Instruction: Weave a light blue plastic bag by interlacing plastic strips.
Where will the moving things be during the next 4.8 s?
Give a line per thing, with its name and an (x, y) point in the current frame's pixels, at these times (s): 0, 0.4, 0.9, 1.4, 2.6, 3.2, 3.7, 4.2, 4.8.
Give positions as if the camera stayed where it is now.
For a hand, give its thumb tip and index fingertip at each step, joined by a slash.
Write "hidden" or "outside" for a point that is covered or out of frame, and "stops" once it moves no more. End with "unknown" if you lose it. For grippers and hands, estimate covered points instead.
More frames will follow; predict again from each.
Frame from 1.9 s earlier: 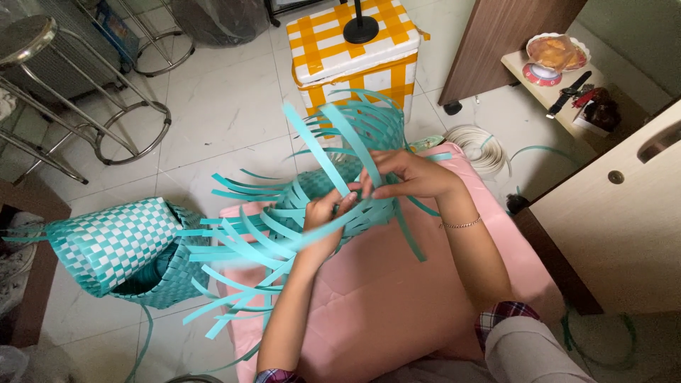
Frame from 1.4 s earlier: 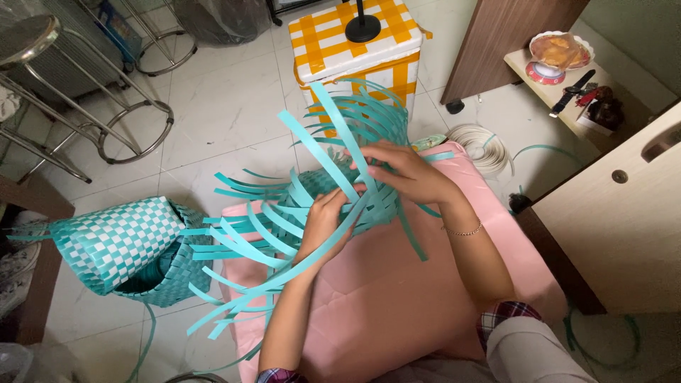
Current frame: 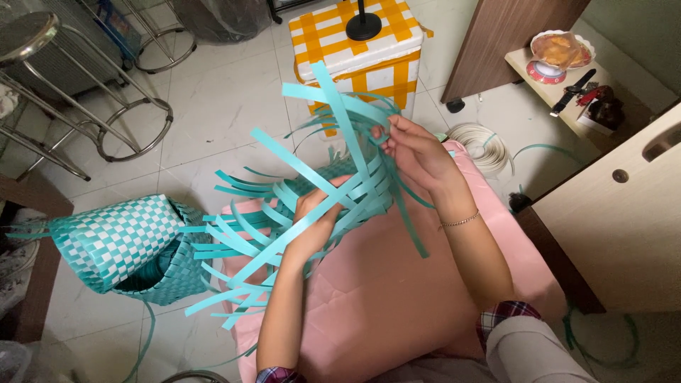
left hand: (337, 200)/(351, 179) (332, 199)/(350, 177) (334, 197)/(350, 180) (347, 204)/(359, 196) (354, 204)/(372, 189) (347, 198)/(340, 213) (337, 190)/(318, 188) (359, 193)/(349, 188) (361, 244)/(361, 213)
right hand: (389, 127)/(385, 130) (373, 141)/(370, 144) (388, 122)/(383, 133) (360, 183)/(358, 157) (355, 169)/(356, 144) (360, 163)/(359, 126) (363, 160)/(360, 147) (361, 165)/(361, 155) (352, 186)/(362, 198)

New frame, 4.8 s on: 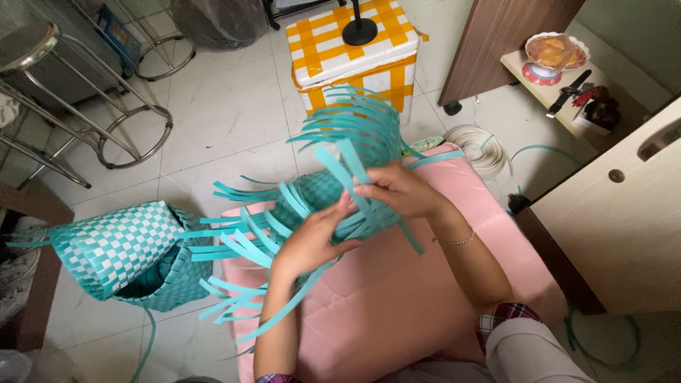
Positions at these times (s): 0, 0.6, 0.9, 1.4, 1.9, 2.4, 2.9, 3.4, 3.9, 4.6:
left hand: (359, 246)/(358, 215) (354, 234)/(360, 222) (366, 237)/(366, 214) (367, 235)/(368, 211) (362, 232)/(353, 227) (357, 231)/(356, 212) (335, 224)/(335, 222) (206, 263)/(211, 253) (374, 330)/(389, 315) (346, 224)/(355, 228)
right hand: (348, 189)/(359, 200) (382, 170)/(371, 179) (365, 175)/(359, 179) (372, 161)/(361, 153) (350, 196)/(342, 178) (367, 178)/(364, 163) (368, 187)/(365, 179) (382, 153)/(384, 142) (391, 142)/(394, 123) (388, 177)/(381, 158)

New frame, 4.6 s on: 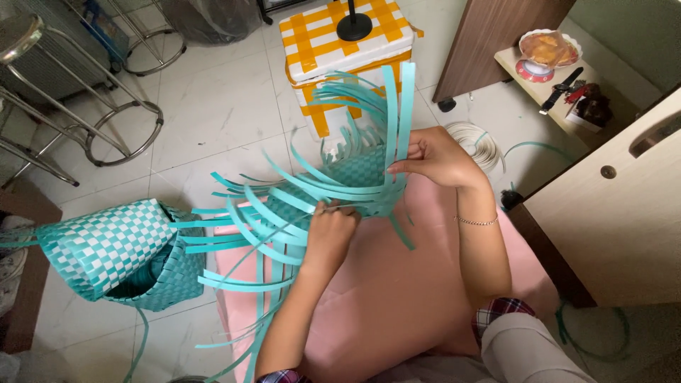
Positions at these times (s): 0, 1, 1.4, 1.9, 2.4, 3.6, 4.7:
light blue half-woven plastic bag: (336, 186) (332, 179) (330, 169) (321, 209) (349, 191) (330, 220) (328, 220)
left hand: (345, 220)/(353, 224) (346, 219)/(331, 204) (339, 197)/(334, 196) (281, 245)/(283, 241) (357, 216)/(348, 211) (356, 242)/(340, 234) (347, 235)/(342, 216)
right hand: (388, 172)/(380, 153) (389, 142)/(390, 124) (394, 143)/(397, 127) (367, 189)/(393, 202) (415, 157)/(420, 129) (379, 205)/(390, 215) (376, 202)/(371, 186)

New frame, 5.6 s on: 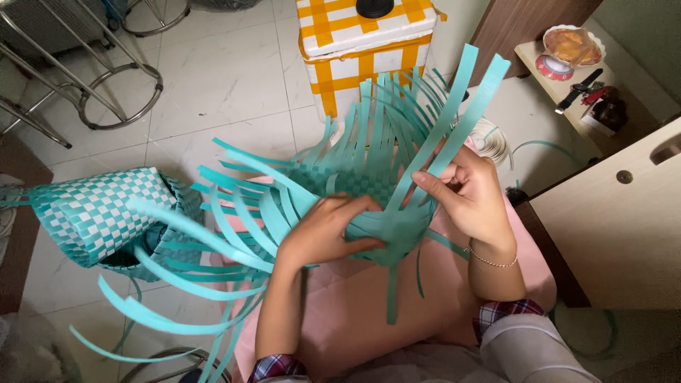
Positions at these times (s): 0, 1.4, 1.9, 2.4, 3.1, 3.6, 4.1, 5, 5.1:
light blue half-woven plastic bag: (353, 199) (362, 198) (358, 197) (362, 192) (361, 194) (366, 187) (366, 188) (372, 184) (372, 184)
left hand: (382, 244)/(379, 215) (378, 251)/(386, 244) (327, 215)/(326, 214) (360, 223)/(346, 216) (366, 219)/(359, 214) (360, 225)/(351, 226) (374, 202)/(368, 200) (385, 201)/(370, 201) (383, 199)/(368, 200)
right hand: (412, 179)/(426, 179) (381, 267)/(353, 222) (392, 208)/(381, 203) (401, 193)/(391, 189) (389, 174)/(374, 161) (421, 133)/(409, 126) (415, 144)/(406, 136) (430, 173)/(442, 173) (431, 163)/(434, 166)

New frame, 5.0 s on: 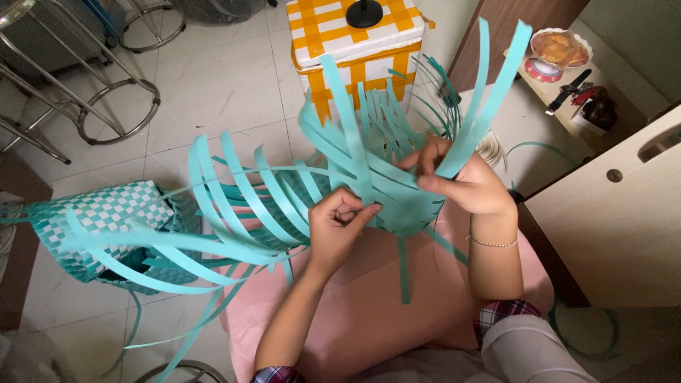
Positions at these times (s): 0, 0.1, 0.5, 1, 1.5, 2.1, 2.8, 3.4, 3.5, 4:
left hand: (376, 207)/(361, 208) (374, 206)/(359, 207) (374, 205)/(356, 209) (381, 215)/(363, 212) (381, 216)/(363, 213) (377, 217)/(359, 211) (351, 191)/(308, 163) (369, 204)/(351, 176) (365, 201)/(343, 171) (364, 199)/(333, 179)
right hand: (416, 179)/(428, 179) (418, 169)/(420, 172) (419, 170)/(404, 187) (404, 215)/(393, 223) (401, 232)/(383, 228) (387, 214)/(380, 211) (400, 201)/(405, 211) (395, 196)/(395, 203) (391, 190)/(391, 194) (382, 190)/(385, 189)

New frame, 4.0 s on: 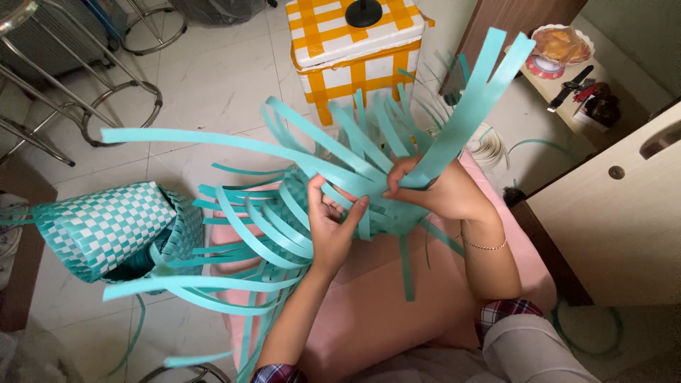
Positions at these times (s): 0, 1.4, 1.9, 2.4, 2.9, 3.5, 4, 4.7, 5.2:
left hand: (365, 200)/(333, 180) (357, 191)/(346, 189) (355, 196)/(349, 186) (347, 192)/(343, 200) (358, 195)/(356, 208) (350, 190)/(354, 185) (355, 193)/(362, 186) (372, 209)/(371, 189) (370, 207)/(367, 198)
right hand: (383, 192)/(386, 190) (377, 195)/(376, 192) (385, 217)/(388, 222) (374, 203)/(373, 204) (381, 185)/(372, 185) (378, 203)/(360, 189) (381, 204)/(376, 196) (409, 199)/(382, 142) (407, 195)/(375, 171)

